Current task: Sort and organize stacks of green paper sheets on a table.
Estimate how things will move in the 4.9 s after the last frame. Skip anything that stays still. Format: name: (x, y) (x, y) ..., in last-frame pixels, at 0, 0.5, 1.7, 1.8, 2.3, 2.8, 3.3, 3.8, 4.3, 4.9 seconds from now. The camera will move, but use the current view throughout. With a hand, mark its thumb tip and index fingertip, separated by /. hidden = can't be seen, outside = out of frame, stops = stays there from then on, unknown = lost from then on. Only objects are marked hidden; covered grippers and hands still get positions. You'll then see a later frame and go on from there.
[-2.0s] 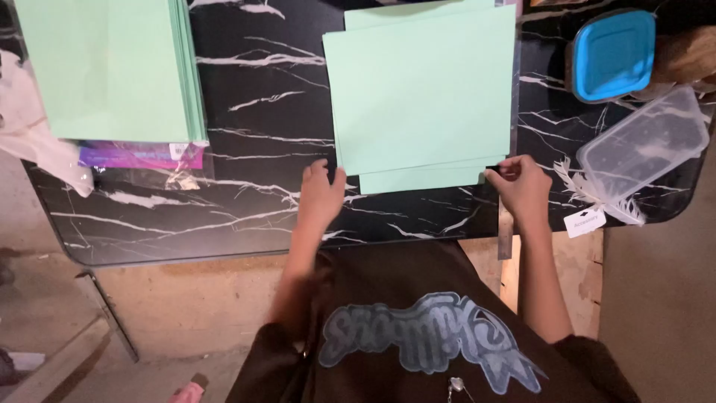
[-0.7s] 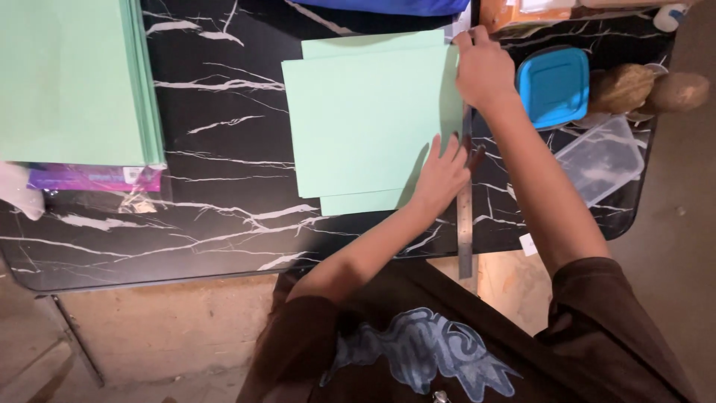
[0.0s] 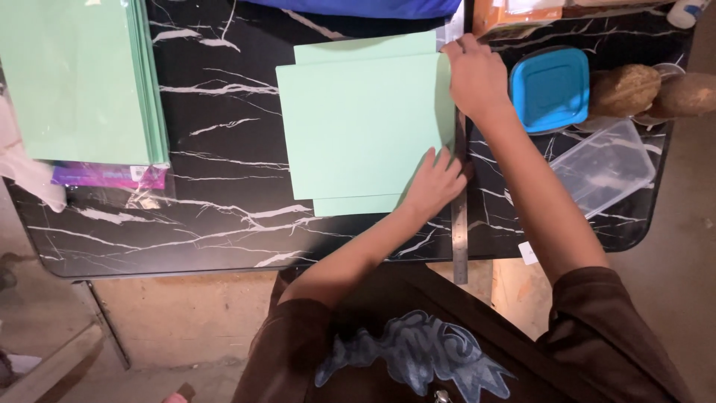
stack of green paper: (369, 127) (359, 123) (329, 139) (327, 138) (359, 143) (364, 139) (360, 141) (345, 141) (322, 153) (256, 185)
left hand: (453, 186)/(456, 174) (349, 152)/(316, 125) (262, 204)/(299, 202) (267, 205)/(300, 206) (296, 164)/(301, 159) (302, 153)/(298, 147) (303, 160)/(295, 148) (305, 161)/(292, 148) (337, 222)/(296, 176) (324, 225)/(279, 173)
right hand: (458, 68)/(447, 50) (424, 66)/(407, 29) (279, 86)/(281, 75) (283, 89)/(281, 75) (464, 168)/(491, 151) (448, 168)/(463, 164) (462, 172)/(458, 164) (465, 166)/(460, 144) (464, 140)/(481, 112) (351, 307)/(347, 294)

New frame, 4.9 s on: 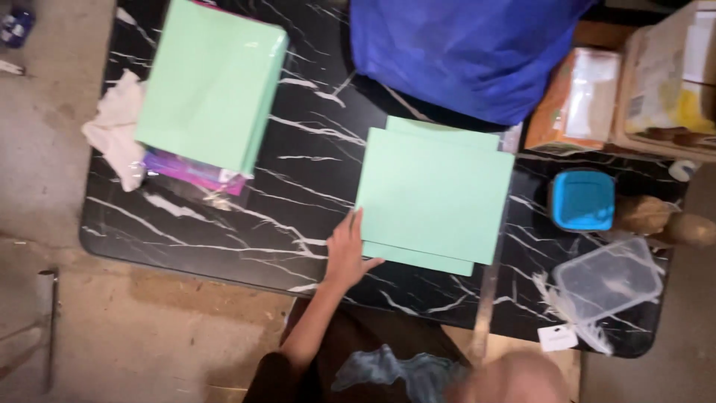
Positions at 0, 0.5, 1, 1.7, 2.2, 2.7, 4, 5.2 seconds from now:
stack of green paper: (432, 196) (501, 171) stops
plastic-wrapped pack of green paper: (210, 95) (210, 95) (271, 87) (256, 72) (256, 63) (263, 61) (248, 65) (248, 65)
bunch of green sheets: hidden hidden hidden hidden hidden hidden (249, 128) (400, 198)
left hand: (383, 263)/(355, 209) (214, 187)/(189, 167) (246, 157)/(229, 127) (236, 148)/(240, 126) (241, 136)/(239, 126) (256, 137)/(252, 112) (218, 220)/(221, 218) (255, 144)/(248, 112)
right hand: (456, 326)/(444, 317) (323, 260)/(305, 240) (321, 154)/(331, 144) (315, 137)/(330, 115) (346, 174)/(357, 145) (365, 198)/(370, 179) (339, 204)/(348, 175) (435, 202)/(439, 202)

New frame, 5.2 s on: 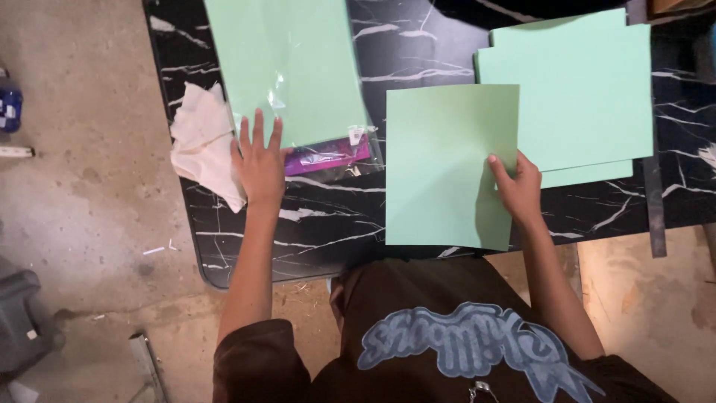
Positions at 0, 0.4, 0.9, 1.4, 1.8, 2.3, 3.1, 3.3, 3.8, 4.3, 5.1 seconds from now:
bunch of green sheets: (451, 166) (448, 176) (448, 177) (448, 177) (446, 174) (447, 172) (449, 168) (445, 173) (448, 172) (436, 146) (439, 172)
green paper sheet: hidden hidden (291, 56) (289, 74) (320, 231) (432, 192) hidden hidden hidden hidden hidden
green paper sheet: hidden hidden hidden hidden hidden hidden hidden hidden (298, 97) (555, 263) (439, 172)
left hand: (291, 151)/(278, 120) (284, 143)/(287, 134) (288, 144)/(288, 142) (278, 160)/(276, 159) (258, 293)/(270, 299) (407, 120)/(401, 121) (280, 143)/(252, 125) (299, 161)/(273, 125) (297, 175)/(289, 177) (473, 277)/(478, 294) (375, 113)/(368, 88)
right hand: (491, 159)/(493, 159) (488, 167)/(490, 166) (489, 165)/(488, 166) (490, 167)/(489, 167) (486, 170)/(488, 167) (485, 171)/(491, 158) (499, 168)/(493, 158) (498, 169)/(491, 157) (499, 170)/(493, 158) (498, 172)/(501, 156) (488, 172)/(502, 156)

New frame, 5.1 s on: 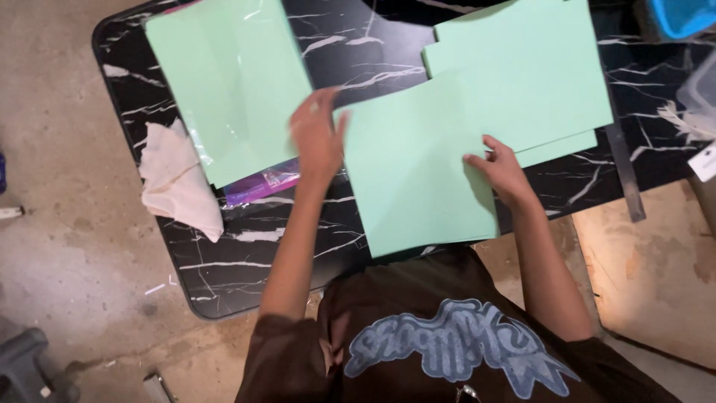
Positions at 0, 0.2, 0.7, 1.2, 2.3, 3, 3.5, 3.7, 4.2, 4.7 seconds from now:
bunch of green sheets: (418, 166) (423, 159) (423, 162) (427, 156) (426, 149) (417, 164) (426, 169) (426, 171) (430, 165) (427, 154)
green paper sheet: hidden hidden hidden (251, 89) (404, 191) (417, 162) hidden hidden hidden hidden
green paper sheet: hidden hidden hidden hidden hidden hidden hidden (246, 89) (253, 111) (403, 256)
left hand: (342, 119)/(331, 96) (267, 160)/(253, 136) (256, 181)/(257, 161) (265, 172)/(261, 165) (323, 245)/(331, 234) (365, 103)/(357, 86) (260, 183)/(241, 153) (246, 178)/(248, 166) (253, 195)/(249, 193) (368, 315)/(403, 309)
right hand: (464, 158)/(478, 140) (473, 152)/(486, 135) (472, 155)/(474, 140) (477, 155)/(479, 139) (481, 150)/(492, 131) (455, 159)/(462, 142) (466, 165)/(474, 148) stops

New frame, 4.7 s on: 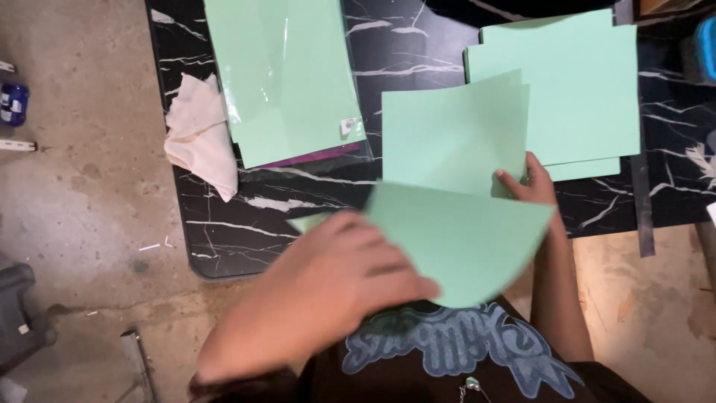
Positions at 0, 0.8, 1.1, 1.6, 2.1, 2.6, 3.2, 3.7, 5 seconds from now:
bunch of green sheets: (453, 154) (440, 173) (455, 161) (460, 158) (465, 157) (451, 161) (445, 162) (444, 166) (453, 167)
green paper sheet: (447, 235) (435, 172) hidden hidden hidden hidden hidden hidden hidden
green paper sheet: hidden hidden hidden (295, 86) (366, 236) (416, 168) (447, 160) hidden hidden
green paper sheet: hidden hidden hidden hidden hidden hidden hidden (280, 61) (430, 186)
left hand: (402, 288)/(440, 287) (411, 116)/(402, 82) (313, 168)/(299, 133) (289, 165)/(288, 150) (419, 167)/(441, 163) (407, 93)/(410, 90) (286, 134)/(272, 108) (275, 145)/(275, 133) (407, 128)/(405, 117)
right hand: (496, 173)/(504, 157) (484, 171)/(496, 156) (508, 154)/(508, 157) (514, 152)/(516, 159) (519, 155)/(524, 151) (506, 152)/(503, 162) (493, 161)/(496, 156) (492, 163)/(496, 161) (509, 163)/(503, 160)

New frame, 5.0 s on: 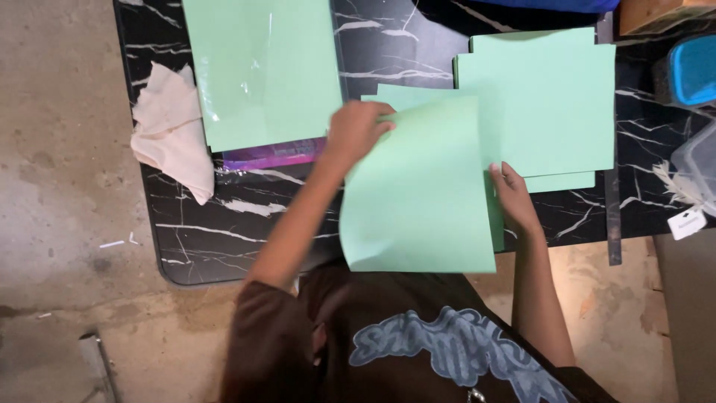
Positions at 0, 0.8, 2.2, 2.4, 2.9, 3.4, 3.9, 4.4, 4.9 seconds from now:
green paper sheet: hidden (271, 59) (269, 68) (271, 70) (272, 73) (273, 112) (305, 136) (429, 175) hidden
left hand: (396, 128)/(394, 118) (266, 131)/(277, 142) (259, 149)/(268, 149) (263, 151)/(271, 154) (257, 141)/(267, 154) (252, 187)/(257, 184) (407, 269)/(384, 261) (442, 250)/(419, 242) (254, 151)/(248, 151)
right hand: (493, 166)/(486, 162) (476, 176)/(474, 172) (476, 178)/(475, 174) (477, 176)/(475, 173) (477, 176)/(476, 174) (479, 177)/(476, 173) (480, 183)/(478, 172) (497, 169)/(482, 178) (472, 181)/(476, 176)

